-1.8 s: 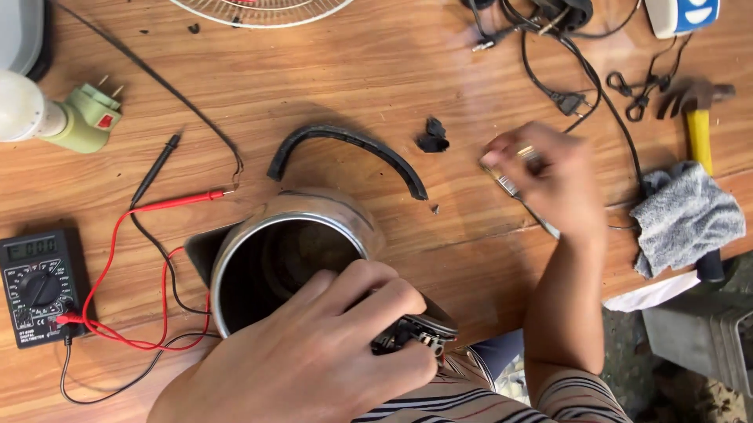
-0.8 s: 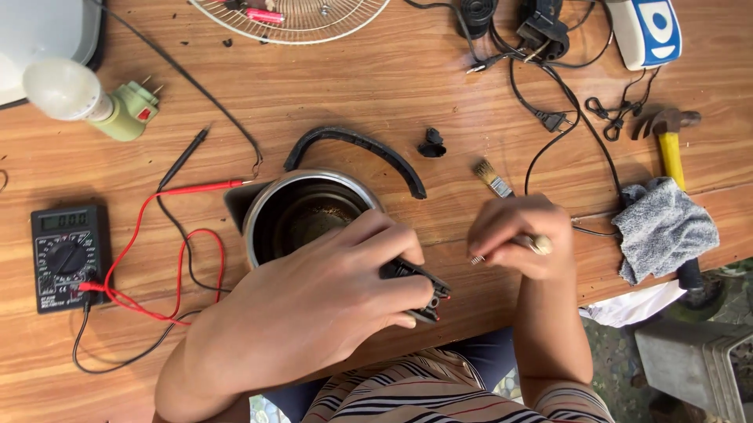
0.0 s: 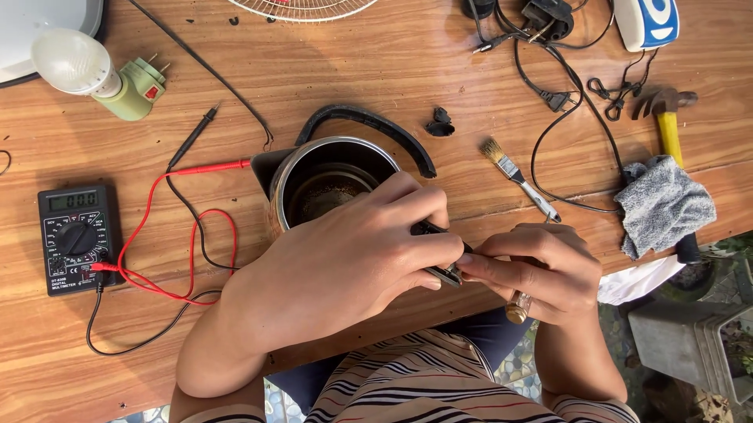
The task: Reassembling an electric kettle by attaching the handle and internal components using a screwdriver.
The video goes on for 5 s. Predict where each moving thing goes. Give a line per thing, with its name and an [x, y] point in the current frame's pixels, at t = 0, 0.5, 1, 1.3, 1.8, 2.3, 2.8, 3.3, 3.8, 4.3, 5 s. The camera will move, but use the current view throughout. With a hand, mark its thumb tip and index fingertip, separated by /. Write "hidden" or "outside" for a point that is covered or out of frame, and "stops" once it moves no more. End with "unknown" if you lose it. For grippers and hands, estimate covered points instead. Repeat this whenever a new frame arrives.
clear tester screwdriver with brass cap: [522, 294] [511, 296] [522, 285] [527, 282] [656, 255] [633, 276] [606, 260] [614, 269] [607, 268] [591, 324] [594, 285]
right hand: [464, 271]/[466, 263] [455, 273]/[457, 267] [461, 276]/[461, 261] [464, 278]/[464, 259] [715, 269]/[636, 263] [705, 315]/[675, 248] [652, 295]/[647, 231] [674, 296]/[656, 245] [627, 308]/[638, 244] [625, 383]/[661, 376] [665, 332]/[674, 296]

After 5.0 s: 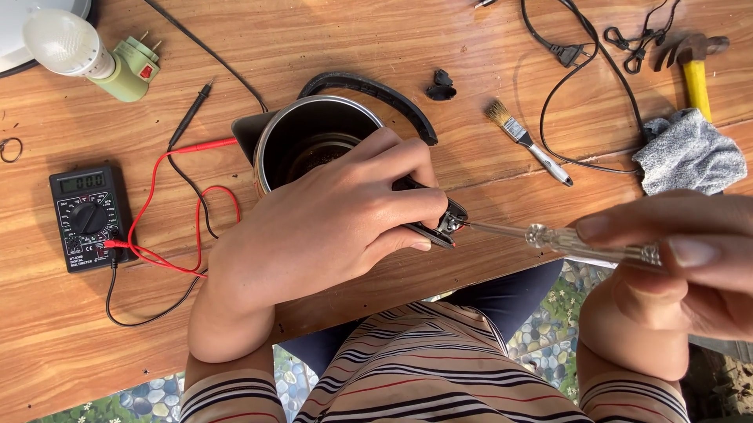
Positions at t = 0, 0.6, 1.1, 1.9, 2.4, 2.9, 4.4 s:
clear tester screwdriver with brass cap: [582, 243] [589, 216] [572, 208] [571, 197] [564, 216] [561, 216] [596, 216]
left hand: [421, 245]/[414, 234] [423, 246]/[416, 230] [429, 245]/[415, 230] [432, 248]/[417, 233] [436, 248]/[416, 235] [432, 248]/[416, 233] [427, 246]/[421, 230]
right hand: [660, 289]/[670, 249] [632, 231]/[659, 189] [568, 227]/[631, 186] [556, 207]/[642, 147] [547, 240]/[597, 205] [553, 244]/[566, 187] [621, 243]/[638, 186]

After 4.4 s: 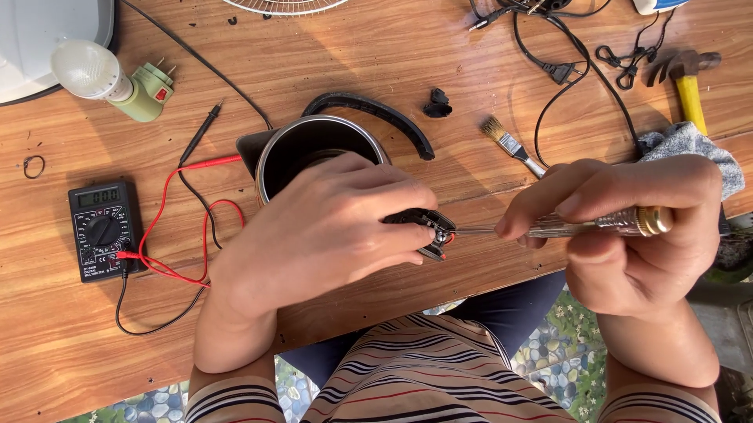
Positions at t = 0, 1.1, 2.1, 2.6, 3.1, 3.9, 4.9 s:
clear tester screwdriver with brass cap: [565, 226] [550, 244] [520, 255] [511, 236] [537, 217] [526, 225] [550, 236]
right hand: [585, 249]/[602, 198] [531, 274]/[573, 222] [552, 320]/[537, 254] [552, 206]/[548, 234] [502, 225]/[557, 231] [499, 237]/[554, 222] [496, 202]/[551, 222]

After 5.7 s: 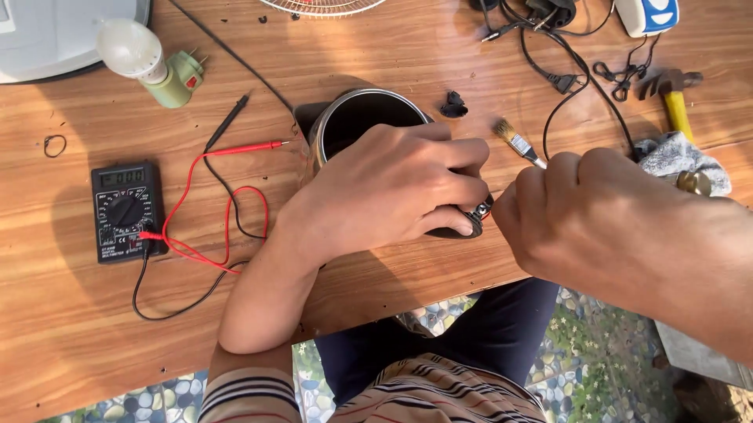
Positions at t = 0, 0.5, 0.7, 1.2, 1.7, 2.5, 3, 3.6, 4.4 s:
stainless steel electric kettle: [381, 153] [389, 163] [389, 169] [378, 160] [373, 159] [375, 155] [368, 156] [379, 164] [377, 164]
clear tester screwdriver with brass cap: [594, 196] [573, 193] [605, 206] [599, 249] [587, 231] [607, 212] [535, 225] [554, 232] [581, 258]
left hand: [463, 222]/[457, 203] [479, 224]/[464, 208] [475, 229]/[461, 210] [459, 234]/[451, 214] [453, 234]/[445, 214] [455, 227]/[449, 212] [446, 230]/[436, 214] [440, 223]/[460, 202] [455, 234]/[448, 213]
right hand: [555, 166]/[580, 184] [527, 211]/[585, 220] [583, 225]/[577, 220] [568, 206]/[598, 263] [571, 212]/[558, 205] [563, 208]/[565, 207] [501, 201]/[524, 223] [516, 216]/[520, 229] [561, 221]/[574, 255]

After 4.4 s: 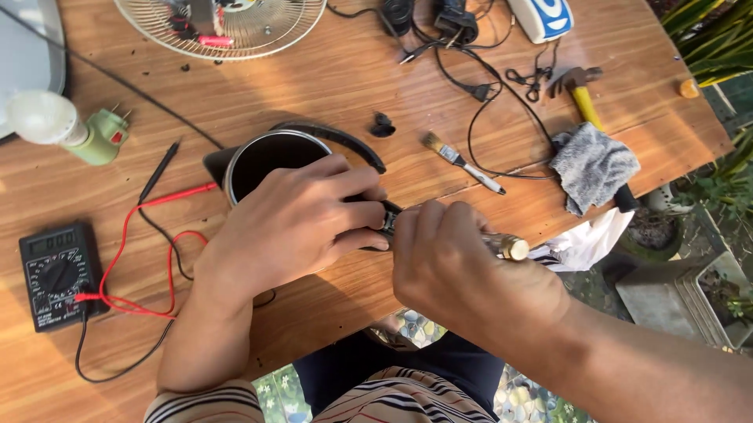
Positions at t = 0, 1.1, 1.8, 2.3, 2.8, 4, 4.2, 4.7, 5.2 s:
clear tester screwdriver with brass cap: [476, 241] [485, 200] [507, 225] [494, 221] [467, 210] [484, 221] [480, 228] [496, 225] [492, 224]
left hand: [373, 240]/[362, 222] [372, 240]/[356, 234] [374, 235]/[368, 228] [366, 225]/[377, 228] [378, 237]/[380, 225] [375, 247]/[368, 222] [379, 242]/[369, 226] [377, 239]/[372, 226] [382, 238]/[374, 220]
right hand: [454, 211]/[472, 240] [482, 199]/[450, 179] [481, 191]/[490, 209] [502, 210]/[489, 213] [444, 216]/[490, 233] [509, 197]/[483, 197] [508, 221]/[479, 207] [491, 200]/[505, 206] [498, 207]/[506, 221]

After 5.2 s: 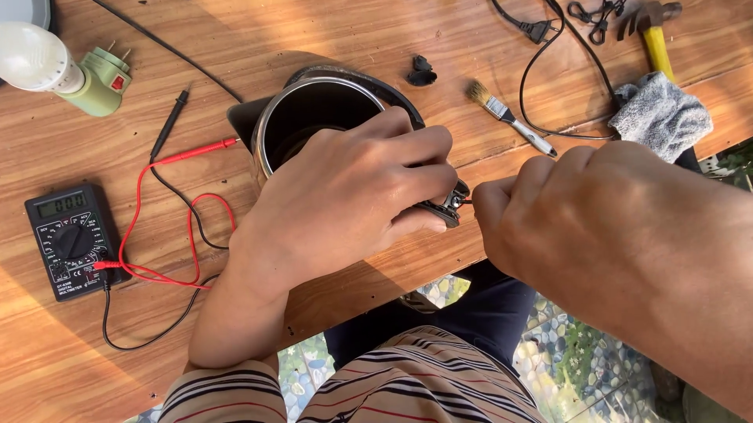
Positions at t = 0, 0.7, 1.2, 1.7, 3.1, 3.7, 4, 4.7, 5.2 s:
stainless steel electric kettle: [334, 146] [335, 152] [335, 148] [338, 152] [334, 145] [346, 148] [352, 161] [378, 183] [369, 194]
clear tester screwdriver with brass cap: [559, 200] hidden hidden hidden [593, 190] [587, 174] [585, 167] [488, 191] [488, 191]
left hand: [430, 211]/[424, 190] [438, 217]/[420, 197] [436, 214]/[425, 192] [443, 217]/[425, 195] [437, 214]/[426, 195] [452, 223]/[440, 201] [448, 226]/[438, 207] [443, 238]/[444, 181] [422, 312]/[402, 295]
right hand: [567, 180]/[579, 198] [555, 186]/[579, 204] [530, 205]/[568, 212] [538, 217]/[564, 241] [545, 184]/[576, 188] [552, 232]/[565, 264] [563, 156]/[574, 171] [505, 236]/[509, 231] [455, 308]/[464, 295]

